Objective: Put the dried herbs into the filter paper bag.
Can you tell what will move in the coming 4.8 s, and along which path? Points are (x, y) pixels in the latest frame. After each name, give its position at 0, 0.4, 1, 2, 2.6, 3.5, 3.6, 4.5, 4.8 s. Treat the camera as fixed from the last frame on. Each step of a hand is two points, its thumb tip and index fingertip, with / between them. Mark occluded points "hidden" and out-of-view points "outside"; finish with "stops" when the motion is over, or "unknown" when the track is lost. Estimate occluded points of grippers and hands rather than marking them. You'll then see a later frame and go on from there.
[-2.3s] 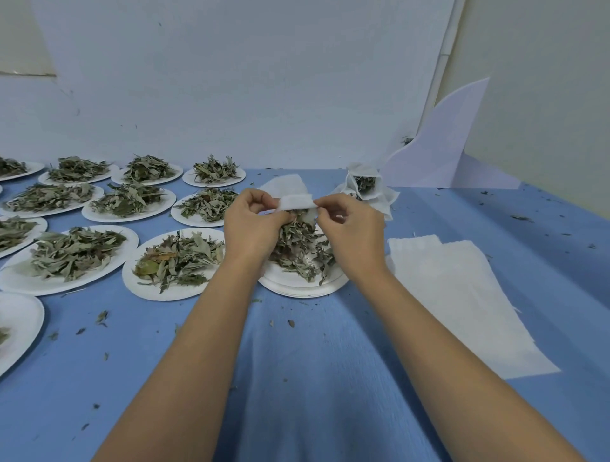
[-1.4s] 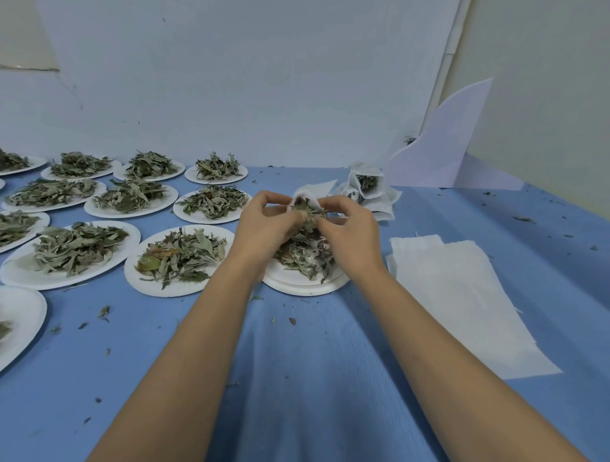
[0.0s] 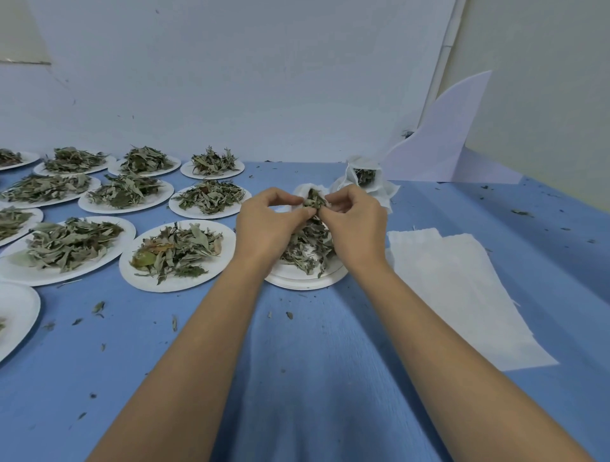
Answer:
white filter paper bag: (309, 193) (286, 196) (300, 193) (303, 192) (293, 193) (269, 188) (266, 189) (239, 175) (240, 174)
left hand: (315, 210)/(305, 203) (296, 200)/(273, 181) (292, 204)/(296, 175) (301, 207)/(300, 191) (306, 192)/(287, 193) (258, 188)/(249, 181) (254, 190)/(245, 182) (227, 177)/(216, 173) (226, 179)/(217, 173)
right hand: (320, 207)/(325, 201) (302, 202)/(301, 201) (316, 188)/(319, 189) (318, 195)/(326, 198) (299, 204)/(307, 199) (307, 227)/(309, 203) (314, 264)/(311, 226) (249, 263)/(260, 211) (246, 268)/(252, 257)

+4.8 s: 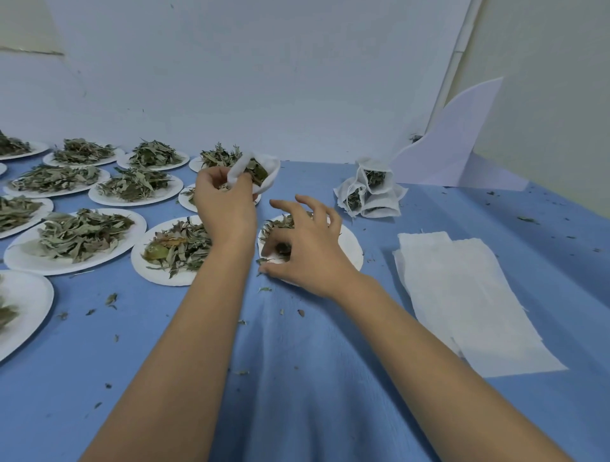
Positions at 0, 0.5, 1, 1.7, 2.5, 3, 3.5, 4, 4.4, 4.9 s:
white filter paper bag: (255, 171) (253, 172) (251, 175) (259, 180) (263, 185) (271, 178) (287, 185) (294, 187) (293, 185) (275, 184)
bunch of dried herbs: (280, 234) (291, 238) (280, 234) (288, 236) (294, 239) (300, 231) (318, 220) (340, 229) (334, 228) (321, 223)
left hand: (241, 176)/(233, 170) (238, 178)/(231, 171) (237, 179)/(230, 173) (244, 185)/(238, 176) (248, 189)/(243, 181) (255, 173)/(252, 177) (288, 195)/(287, 194) (316, 217)/(323, 212) (344, 235)/(332, 212) (321, 220)/(310, 207)
right hand: (257, 265)/(263, 254) (292, 228)/(302, 215) (259, 234)/(269, 219) (291, 224)/(293, 224) (297, 243)/(291, 222) (316, 228)/(306, 223) (320, 222)/(317, 213) (332, 218)/(333, 211) (324, 215)/(324, 217) (328, 210)/(318, 207)

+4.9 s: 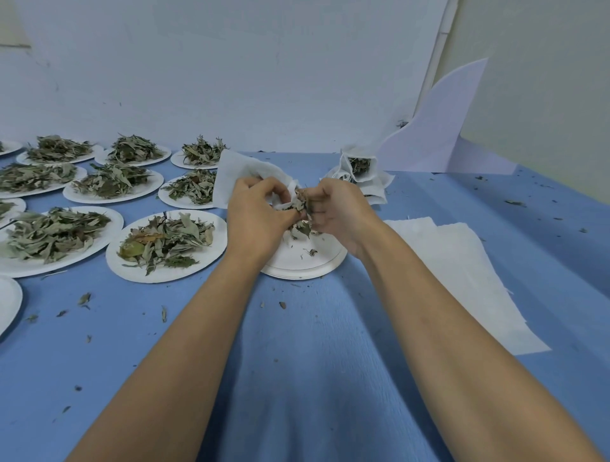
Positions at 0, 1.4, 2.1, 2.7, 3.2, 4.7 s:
white filter paper bag: (253, 174) (280, 185) (300, 180) (290, 190) (280, 199) (284, 184)
bunch of dried herbs: (302, 212) (279, 209) (304, 199) (291, 197) (280, 204) (285, 186)
left hand: (302, 210)/(290, 197) (270, 197)/(262, 193) (290, 202)/(294, 186) (299, 200)/(283, 189) (269, 197)/(265, 188) (289, 184)/(270, 183)
right hand: (308, 199)/(298, 197) (297, 206)/(294, 210) (314, 190)/(316, 192) (300, 196)/(302, 199) (287, 206)/(293, 210) (299, 196)/(298, 197)

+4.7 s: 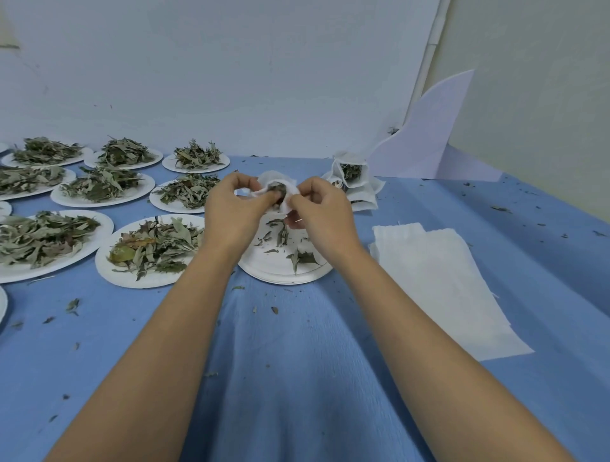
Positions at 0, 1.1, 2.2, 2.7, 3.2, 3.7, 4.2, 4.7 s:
white filter paper bag: (276, 190) (263, 184) (250, 181) (252, 183) (253, 184) (258, 177) (275, 181) (292, 183)
bunch of dried herbs: (277, 191) (261, 181) (249, 178) (251, 181) (252, 183) (256, 175) hidden hidden
left hand: (281, 190)/(263, 189) (250, 177)/(241, 180) (232, 174)/(224, 177) (231, 173)/(224, 176) (231, 176)/(223, 180) (238, 168)/(233, 176) (281, 196)/(279, 194) (290, 218)/(291, 217)
right hand: (292, 201)/(291, 202) (297, 260)/(290, 255) (258, 235)/(271, 233) (299, 208)/(303, 210) (278, 238)/(288, 236) (291, 236)/(298, 242) (299, 231)/(305, 232) (304, 215)/(307, 211)

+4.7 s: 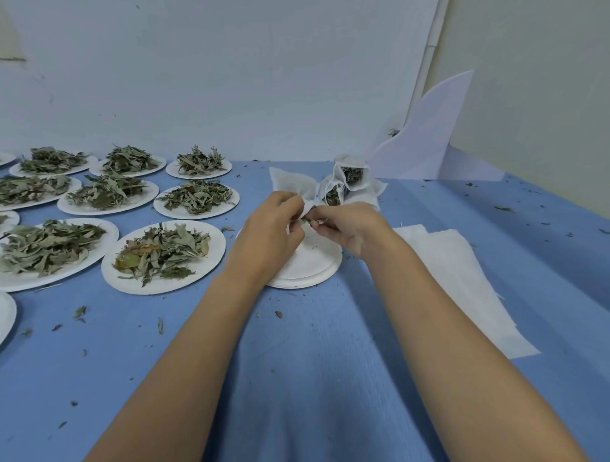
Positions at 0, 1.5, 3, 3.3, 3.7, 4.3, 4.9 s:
white filter paper bag: (294, 188) (283, 190) (282, 184) (278, 193) (283, 205) (283, 206) (268, 198)
left hand: (292, 222)/(293, 222) (285, 199)/(275, 185) (272, 192)/(269, 187) (269, 204)/(268, 193) (279, 209)/(275, 202) (289, 207)/(279, 206) (259, 193)/(261, 199)
right hand: (307, 219)/(309, 215) (301, 207)/(283, 205) (290, 189)/(289, 190) (283, 197)/(285, 201) (295, 200)/(294, 208) (295, 199)/(292, 209) (281, 193)/(279, 199)

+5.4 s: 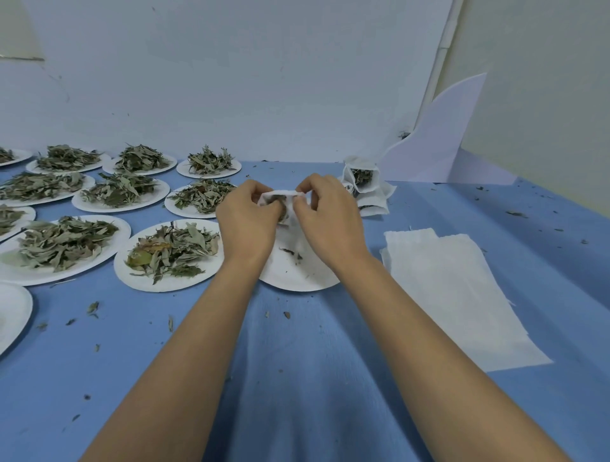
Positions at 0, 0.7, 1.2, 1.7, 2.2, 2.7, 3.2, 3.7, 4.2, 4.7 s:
white filter paper bag: (285, 202) (293, 200) (286, 187) (276, 178) (254, 161) (259, 171) (272, 188) (292, 202) (286, 194) (277, 196)
bunch of dried herbs: hidden (292, 195) (278, 185) (274, 176) (251, 159) (257, 170) (269, 186) (290, 202) hidden hidden
left hand: (275, 198)/(277, 194) (291, 192)/(286, 197) (272, 192)/(273, 198) (256, 181)/(263, 187) (233, 164)/(238, 173) (238, 168)/(239, 173) (253, 181)/(254, 184) (279, 193)/(283, 196) (323, 223)/(327, 220) (299, 215)/(292, 220)
right hand: (298, 192)/(295, 193) (308, 190)/(305, 191) (274, 222)/(278, 222) (285, 226)/(282, 227) (306, 240)/(304, 237) (286, 237)/(305, 228) (297, 243)/(298, 255) (304, 209)/(298, 206) (321, 215)/(318, 211) (301, 211)/(294, 221)

